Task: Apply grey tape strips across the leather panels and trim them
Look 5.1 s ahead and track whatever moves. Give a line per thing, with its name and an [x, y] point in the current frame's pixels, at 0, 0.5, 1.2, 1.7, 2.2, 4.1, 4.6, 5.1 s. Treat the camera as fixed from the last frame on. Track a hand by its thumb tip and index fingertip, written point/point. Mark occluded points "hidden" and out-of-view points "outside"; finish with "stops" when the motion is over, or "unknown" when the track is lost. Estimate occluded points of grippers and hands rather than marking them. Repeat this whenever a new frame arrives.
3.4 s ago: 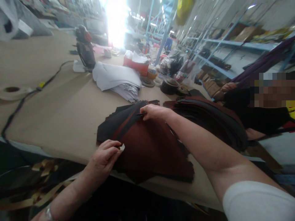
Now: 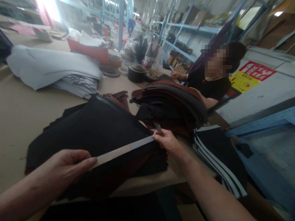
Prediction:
grey tape with tan paper backing: [124, 149] [124, 149] [124, 150] [124, 151] [122, 152] [24, 198] outside outside
small metal cutting blade: [158, 128] [157, 130] [154, 132] [154, 131] [154, 132] [111, 151] [75, 190] [53, 189]
left hand: [101, 157]/[83, 173] [105, 154]/[86, 169] [103, 157]/[85, 172] [102, 158]/[82, 182] [89, 161]/[76, 175] unknown
right hand: [152, 136]/[154, 138] [152, 136]/[153, 138] [150, 139]/[151, 140] [150, 138]/[152, 140] [149, 138]/[149, 135] [105, 159]/[107, 159] [83, 173]/[72, 180] [52, 201]/[42, 196]

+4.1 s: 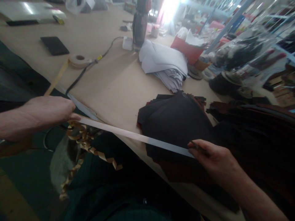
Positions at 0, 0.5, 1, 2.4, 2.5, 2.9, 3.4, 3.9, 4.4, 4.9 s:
black leather panel: [180, 130] [180, 130] [180, 130] [180, 130] [180, 130] [180, 130] [180, 129] [178, 129] [186, 143] [207, 138]
grey tape with tan paper backing: [131, 135] [116, 132] [118, 127] [141, 138] [141, 138] [143, 142] [152, 152] [146, 152] [173, 158] [193, 169]
small metal cutting blade: [195, 146] [154, 152] [150, 143] [146, 140] [146, 141] hidden hidden hidden hidden [206, 159]
right hand: [189, 149]/[185, 148] [163, 145]/[152, 144] [151, 150]/[143, 142] [148, 143]/[144, 133] [147, 143]/[143, 134] [145, 147]/[140, 137] [226, 141]/[223, 143] [206, 140]/[210, 142] [231, 175]/[231, 174] [196, 171]/[194, 170]

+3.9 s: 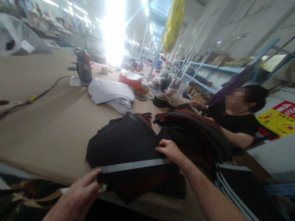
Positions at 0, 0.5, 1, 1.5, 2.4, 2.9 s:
black leather panel: [131, 147] [141, 158] [134, 150] stops
grey tape with tan paper backing: [100, 186] [114, 179] [131, 181] [161, 182] [126, 157] [148, 151]
small metal cutting blade: hidden hidden [140, 166] [174, 176] [152, 122] [169, 125]
left hand: [99, 192]/[99, 193] [112, 177]/[111, 189] [130, 179]/[130, 191] [155, 182]/[147, 196] [88, 198]/[85, 212] [134, 175]/[123, 192]
right hand: [156, 148]/[159, 149] [174, 170]/[176, 169] [132, 181]/[135, 182] [159, 180]/[171, 188] [148, 128]/[151, 128] [160, 134]/[162, 136]

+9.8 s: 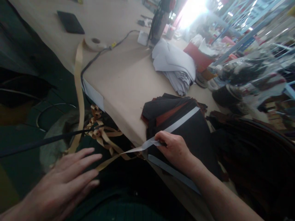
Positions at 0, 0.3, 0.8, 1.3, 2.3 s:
grey tape with tan paper backing: [134, 150] [149, 144] [152, 147] [146, 146] [143, 146]
small metal cutting blade: [157, 143] [157, 154] [171, 144] [151, 139] [150, 144]
left hand: [96, 168]/[109, 166] [143, 144]/[140, 154] [147, 154]/[141, 164] [145, 146]/[139, 157] [145, 148]/[141, 156]
right hand: [157, 142]/[155, 143] [162, 147]/[152, 146] [164, 140]/[159, 143] [156, 140]/[153, 139] [152, 150]/[149, 137]

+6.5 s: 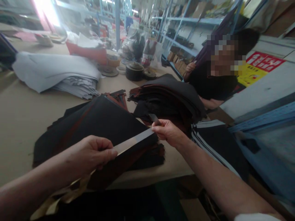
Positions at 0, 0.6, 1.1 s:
grey tape with tan paper backing: [134, 141] [139, 143] [139, 144]
small metal cutting blade: [154, 119] [160, 132] [159, 134]
left hand: [120, 152]/[109, 162] [125, 147]/[115, 157] [124, 148]/[114, 157]
right hand: [149, 130]/[152, 130] [157, 137]/[157, 138] [157, 138]/[157, 141]

